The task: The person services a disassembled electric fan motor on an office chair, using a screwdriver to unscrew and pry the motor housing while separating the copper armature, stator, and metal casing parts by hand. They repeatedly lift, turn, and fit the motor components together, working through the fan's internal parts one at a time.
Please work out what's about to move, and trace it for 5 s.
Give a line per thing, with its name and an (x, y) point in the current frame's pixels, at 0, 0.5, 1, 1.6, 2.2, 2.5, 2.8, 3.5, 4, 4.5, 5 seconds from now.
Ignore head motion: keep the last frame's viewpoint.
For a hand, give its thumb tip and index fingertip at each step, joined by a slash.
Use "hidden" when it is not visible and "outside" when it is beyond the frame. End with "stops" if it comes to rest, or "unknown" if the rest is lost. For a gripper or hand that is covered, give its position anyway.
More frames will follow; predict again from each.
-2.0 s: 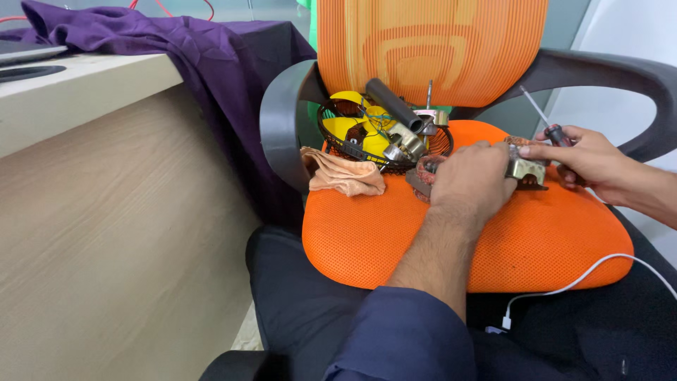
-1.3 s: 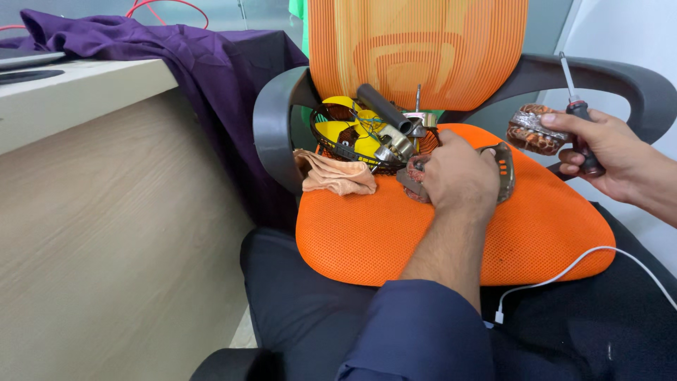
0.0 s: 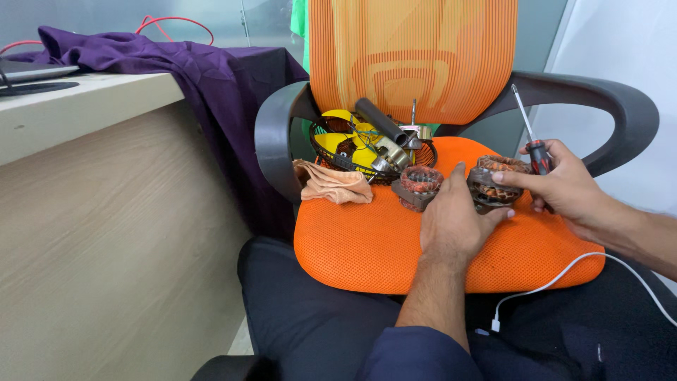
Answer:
screwdriver with black and red handle: (535, 146) (525, 152) (521, 157) (525, 155) (522, 152) (519, 150) (518, 146) (526, 147) (527, 154) (528, 155) (535, 158)
large copper-wound stator: (499, 178) (494, 184) (495, 182) (502, 179) (503, 180) (502, 179) (502, 178) (505, 179) (507, 183) stops
vented metal motor housing cup: (493, 202) (492, 208) (497, 205) (506, 205) (501, 201) (507, 199) (508, 197) (511, 201) stops
left hand: (511, 218)/(453, 164) (502, 216)/(449, 161) (509, 216)/(445, 165) (525, 223)/(456, 172) (517, 212)/(463, 167) (525, 209)/(467, 180) (520, 207)/(472, 183) (536, 213)/(473, 184) (530, 216)/(464, 174) (531, 217)/(472, 183) (530, 215)/(483, 202)
right hand: (500, 177)/(521, 157) (492, 185)/(517, 159) (494, 187)/(522, 154) (504, 171)/(521, 166) (502, 182)/(516, 153) (495, 178)/(510, 159) (492, 178)/(512, 152) (499, 175)/(519, 155) (503, 185)/(527, 161) (509, 188)/(525, 159) (510, 185)/(518, 171)

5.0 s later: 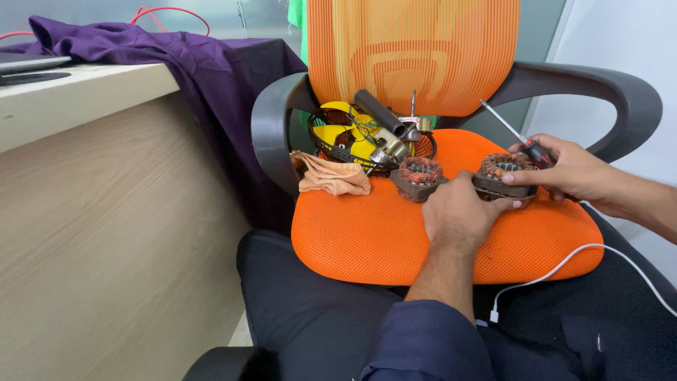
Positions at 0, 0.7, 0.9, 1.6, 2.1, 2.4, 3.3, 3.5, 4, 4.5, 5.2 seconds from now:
screwdriver with black and red handle: (530, 146) (533, 149) (531, 151) (532, 153) (533, 155) (533, 151) (520, 130) (526, 134) (528, 130) (530, 135) (540, 137)
vented metal motor housing cup: (502, 197) (507, 201) (509, 201) (513, 203) (512, 205) (520, 200) (507, 193) stops
brass motor cover with rotor and shaft: (414, 125) (414, 125) (414, 125) (414, 125) (414, 125) (414, 125) (417, 91) (424, 93) (455, 116) (462, 108) (475, 95)
left hand: (522, 208)/(473, 194) (519, 209)/(466, 167) (520, 211)/(468, 169) (517, 201)/(475, 177) (506, 198)/(470, 160) (512, 174)/(478, 156) (430, 124)/(424, 108) (436, 120)/(430, 110) (460, 117)/(459, 115) (467, 132)/(450, 96) (476, 143)/(461, 116)
right hand: (502, 176)/(513, 161) (520, 190)/(515, 152) (523, 189)/(511, 158) (524, 186)/(512, 157) (518, 188)/(509, 166) (522, 181)/(515, 162) (525, 122)/(507, 143) (534, 126)/(514, 148) (534, 125)/(511, 141) (531, 136)/(517, 149) (526, 147)/(519, 155)

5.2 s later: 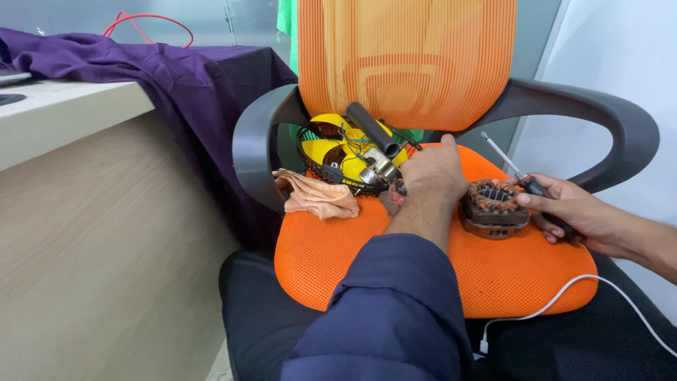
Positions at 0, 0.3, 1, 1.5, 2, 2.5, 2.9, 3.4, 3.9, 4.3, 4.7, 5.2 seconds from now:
screwdriver with black and red handle: (527, 181) (526, 184) (527, 189) (552, 163) (568, 162) (584, 178) (565, 186) (548, 162) (528, 178) (529, 178) (529, 175) (526, 181)
brass motor cover with rotor and shaft: (458, 135) (466, 129) (472, 162) (520, 171) (551, 175) (548, 158) (525, 177) (508, 182) (498, 194) (497, 194) (495, 193) (491, 192)
left hand: (459, 183)/(444, 152) (463, 160)/(457, 108) (474, 192)/(457, 145) (502, 204)/(534, 159) (532, 186)/(570, 156) (539, 178)/(511, 134) (495, 172)/(490, 151) (489, 169)/(479, 149) (473, 176)/(477, 163) (477, 187)/(473, 169) (471, 197)/(464, 178) (467, 188)/(457, 184)
right hand: (512, 193)/(505, 196) (511, 217)/(511, 196) (514, 203)/(518, 190) (563, 158)/(543, 178) (571, 156)/(558, 177) (584, 149)/(555, 164) (554, 163)/(539, 173) (533, 177)/(532, 167) (515, 203)/(514, 183) (515, 205)/(513, 183) (516, 200)/(514, 176) (522, 185)/(511, 180)

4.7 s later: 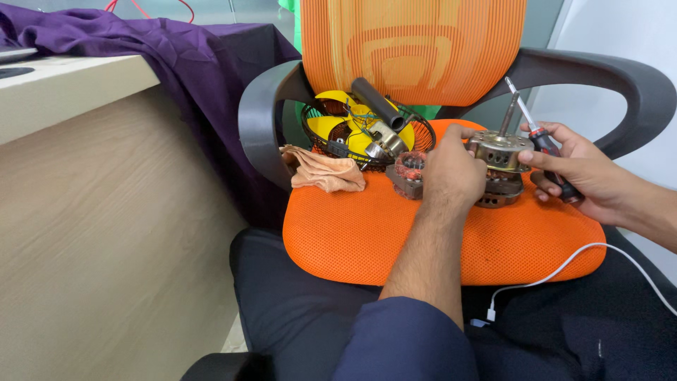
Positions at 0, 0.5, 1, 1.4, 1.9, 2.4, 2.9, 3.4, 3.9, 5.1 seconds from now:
screwdriver with black and red handle: (536, 132) (533, 138) (549, 123) (543, 129) (535, 133) (534, 143) (533, 145) (534, 139) (533, 141) (549, 161)
large copper-wound stator: (502, 182) (502, 182) (502, 182) (502, 182) (502, 182) (502, 182) (502, 182) (502, 182) (503, 189) (499, 162)
brass motor cover with rotor and shaft: (500, 150) (496, 149) (507, 135) (502, 142) (497, 152) (501, 152) (497, 156) (498, 157) (499, 156) (507, 131)
left hand: (475, 156)/(469, 138) (472, 147)/(461, 146) (477, 131)/(471, 126) (473, 139)/(468, 133) (470, 155)/(462, 150) (476, 139)/(458, 138) (463, 157)/(456, 140) (474, 171)/(456, 139) (489, 145)/(455, 145) (520, 172)/(460, 149)
right hand: (523, 158)/(521, 135) (530, 142)/(518, 140) (544, 133)/(532, 126) (534, 139)/(521, 130) (521, 149)/(510, 132) (527, 149)/(513, 150) (525, 159)/(516, 153) (535, 161)/(523, 132) (530, 160)/(519, 146) (542, 130)/(527, 155)

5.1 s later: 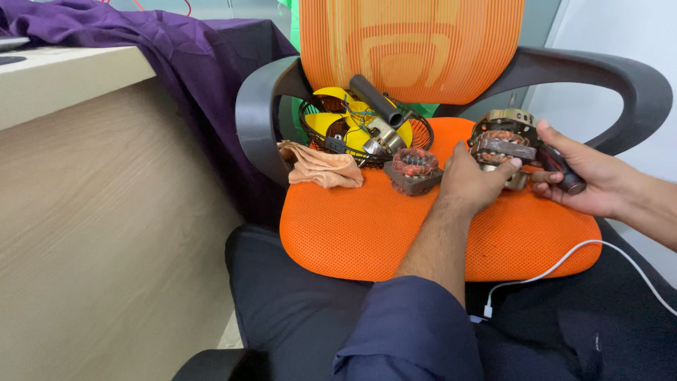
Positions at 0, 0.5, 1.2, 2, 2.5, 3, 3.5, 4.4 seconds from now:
screwdriver with black and red handle: (548, 155) (549, 157) (551, 163) (537, 131) (559, 88) (587, 101) (578, 102) (584, 87)
large copper-wound stator: (504, 147) (500, 149) (505, 152) (502, 177) (502, 184) (502, 177) (512, 173) (521, 146)
vented metal motor housing cup: (510, 178) (505, 168) (502, 173) (509, 198) (510, 204) (510, 206) (515, 208) (479, 206)
brass motor cover with rotor and shaft: (507, 125) (504, 129) (509, 132) (508, 154) (512, 158) (539, 135) (535, 142) (539, 126)
left hand: (520, 166)/(459, 143) (521, 156)/(456, 148) (520, 191)/(476, 147) (513, 201)/(464, 134) (528, 197)/(475, 133) (525, 190)/(471, 134) (534, 188)/(488, 120) (551, 159)/(465, 90)
right hand: (542, 123)/(526, 149) (541, 128)/(527, 154) (532, 140)/(528, 154) (530, 150)/(536, 117) (530, 131)/(546, 88) (574, 106)/(565, 112) (566, 113)/(565, 109) (566, 95)/(561, 90)

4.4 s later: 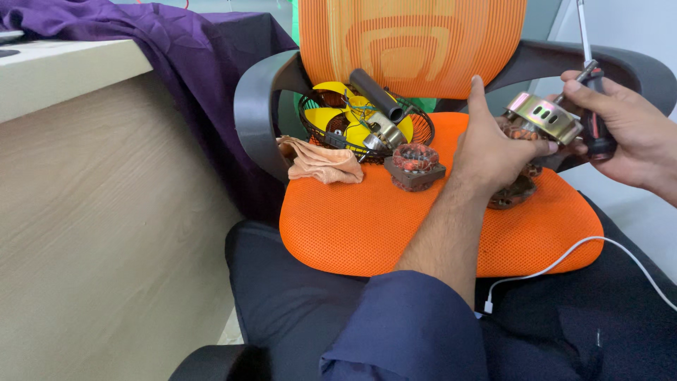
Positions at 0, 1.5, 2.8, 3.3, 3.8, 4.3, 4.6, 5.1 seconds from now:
screwdriver with black and red handle: (591, 76) (579, 94) (551, 158) (573, 162) (568, 154) (557, 147) (553, 149) (551, 155)
large copper-wound stator: (526, 138) (535, 139) (521, 116) (522, 146) (511, 168) (519, 178) (520, 185) (520, 191)
brass motor cover with rotor and shaft: (544, 117) (550, 118) (541, 102) (537, 127) (526, 137) (520, 147) (517, 155) (518, 161)
left hand: (557, 151)/(467, 81) (470, 107)/(485, 144) (480, 79)/(481, 96) (502, 89)/(487, 106) (502, 141)/(506, 123) (497, 161)/(489, 141) (499, 169)/(489, 148) (495, 180)/(486, 160)
right hand: (573, 85)/(567, 81) (564, 96)/(548, 100) (557, 102)/(526, 146) (554, 116)/(545, 147) (536, 123)/(540, 139) (532, 134)/(537, 149) (529, 138)/(537, 149) (524, 140)/(532, 154)

